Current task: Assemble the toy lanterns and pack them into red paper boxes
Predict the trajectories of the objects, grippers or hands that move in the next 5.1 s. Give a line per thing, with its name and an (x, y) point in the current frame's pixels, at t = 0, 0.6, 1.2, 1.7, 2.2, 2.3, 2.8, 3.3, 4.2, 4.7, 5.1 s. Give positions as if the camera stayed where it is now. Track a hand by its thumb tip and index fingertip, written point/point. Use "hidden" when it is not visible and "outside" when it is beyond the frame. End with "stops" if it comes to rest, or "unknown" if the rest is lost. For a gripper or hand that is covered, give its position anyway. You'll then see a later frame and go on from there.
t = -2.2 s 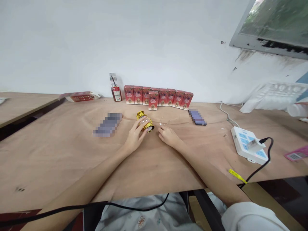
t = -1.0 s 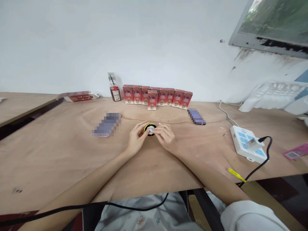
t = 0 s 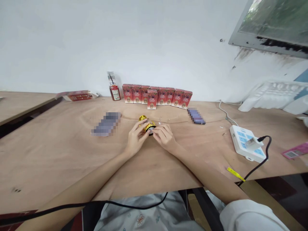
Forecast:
gold toy lantern: (148, 125) (145, 124) (141, 122) (134, 122) (129, 119) (131, 121) (137, 126) (141, 128) stops
left hand: (149, 131)/(151, 123) (148, 127)/(146, 121) (146, 125)/(143, 121) (141, 123)/(134, 120) (123, 115)/(123, 118) (124, 116)/(124, 119) (128, 119)/(131, 123) (132, 121)/(135, 125) stops
right hand: (155, 132)/(152, 133) (154, 132)/(148, 127) (164, 126)/(161, 123) (167, 123)/(163, 119) (160, 137)/(152, 136) (160, 140)/(149, 134) (150, 142)/(147, 126) (153, 134)/(151, 123) (153, 134)/(151, 123) (155, 133)/(150, 124) (154, 133)/(149, 125)

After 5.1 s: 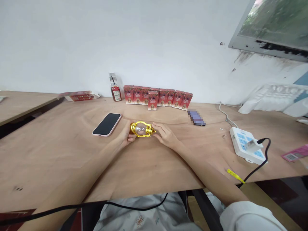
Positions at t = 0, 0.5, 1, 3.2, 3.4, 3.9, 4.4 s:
gold toy lantern: (142, 130) (142, 129) (144, 128) (161, 106) (162, 106) (162, 109) (166, 114)
red paper box with white flaps: (80, 96) (80, 96) (80, 96) (80, 96) (80, 96) (74, 97) (137, 115)
left hand: (135, 122)/(135, 127) (135, 122)/(136, 127) (134, 122)/(138, 126) (108, 109)/(110, 106) (102, 97)/(101, 92) (86, 100)/(82, 94) (131, 120)/(129, 114)
right hand: (154, 134)/(150, 126) (154, 135)/(151, 125) (156, 132)/(153, 123) (163, 106)/(164, 105) (163, 108)/(164, 107) (160, 113)/(165, 109) (163, 122)/(173, 112)

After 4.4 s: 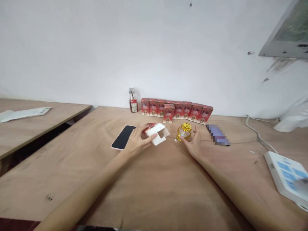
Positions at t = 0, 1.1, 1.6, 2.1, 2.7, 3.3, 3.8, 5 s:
red paper box with white flaps: (154, 132) (159, 146) (157, 148) (157, 153) (152, 156) (153, 155) (157, 158) (157, 152)
left hand: (148, 137)/(146, 130) (157, 148)/(171, 150) (158, 152)/(168, 149) (163, 161)/(164, 151) (163, 162)/(166, 153) (166, 165)/(168, 156) (168, 175)/(171, 161) (162, 155)/(150, 135)
right hand: (181, 139)/(191, 128) (173, 154)/(172, 148) (173, 158)/(173, 146) (176, 159)/(176, 154) (171, 161)/(168, 154) (168, 163)/(171, 158) (167, 169)/(166, 151) (188, 128)/(182, 119)

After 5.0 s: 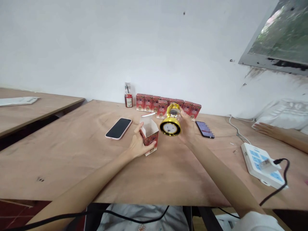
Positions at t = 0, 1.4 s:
gold toy lantern: (172, 121) (152, 130)
right hand: (177, 113)/(173, 108) (156, 126)/(151, 128)

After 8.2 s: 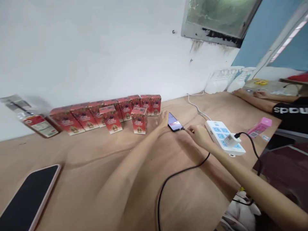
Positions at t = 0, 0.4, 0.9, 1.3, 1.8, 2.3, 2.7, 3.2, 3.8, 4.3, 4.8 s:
red paper box with white flaps: (140, 121) (140, 121) (140, 121) (140, 121) (140, 121) (127, 119) (126, 119) (123, 118) stops
red paper box: (66, 121) (66, 121) (66, 121) (66, 121) (66, 121) (66, 121) (66, 126) (66, 125) (85, 130) (92, 127) (95, 127)
red paper box: (146, 105) (146, 105) (146, 105) (146, 105) (146, 105) (146, 105) (146, 105) (146, 105) (145, 109) (142, 116) (135, 115)
red paper box: (156, 105) (156, 105) (156, 105) (156, 105) (156, 105) (156, 105) (156, 105) (156, 105) (155, 109) (153, 115) (146, 111)
black charging cable: (185, 169) (190, 179) (178, 132) (179, 130) (180, 132) (182, 136) stops
left hand: (168, 110)/(168, 110) (169, 112)/(167, 111) (170, 112)/(164, 112) (170, 115)/(164, 112) (158, 189)/(160, 169) (88, 151)/(81, 139) (75, 131)/(58, 129) (83, 129)/(66, 130) (96, 138)/(84, 136) (67, 123)/(71, 122) (83, 120)/(84, 119)
right hand: (186, 129)/(188, 133) (183, 133)/(184, 137) (181, 134)/(183, 138) (182, 132)/(183, 136) (151, 125)/(156, 111) (122, 130)/(128, 121) (120, 128)/(129, 127) (129, 117)/(139, 107) (149, 110)/(147, 102) (148, 117)/(142, 106) (147, 115)/(139, 101)

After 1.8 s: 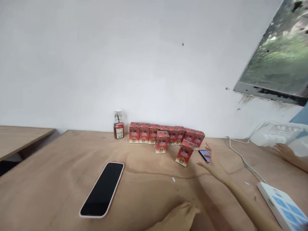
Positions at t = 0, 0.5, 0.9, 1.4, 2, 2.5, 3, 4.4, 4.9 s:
red paper box with white flaps: (185, 153) (172, 144) (171, 144) (172, 143) (172, 143) (172, 143) (172, 143) (172, 143) (169, 142)
red paper box: (134, 132) (134, 132) (131, 134) (132, 133) (142, 141) (145, 140) (145, 140) (150, 140) (146, 140)
red paper box: (189, 135) (189, 135) (189, 135) (189, 135) (189, 140) (189, 147) (180, 143) (182, 144) (178, 142)
red paper box: (198, 139) (198, 139) (198, 139) (198, 139) (198, 144) (199, 150) (191, 143) (192, 145) hidden
black charging cable: (232, 182) (241, 189) stops
left hand: outside/(204, 214) (148, 161)/(146, 150) (135, 139)/(127, 134) (140, 139)/(131, 136) (148, 151)/(140, 145) (135, 132)/(134, 131) (142, 133)/(141, 131) (148, 136)/(150, 135) (144, 133)/(145, 133)
right hand: (199, 160)/(204, 148) (168, 152)/(172, 146) (165, 150)/(171, 151) (179, 145)/(188, 138) (191, 142)/(190, 134) (193, 150)/(189, 138) (190, 146)/(185, 132) (187, 140)/(184, 140) unknown

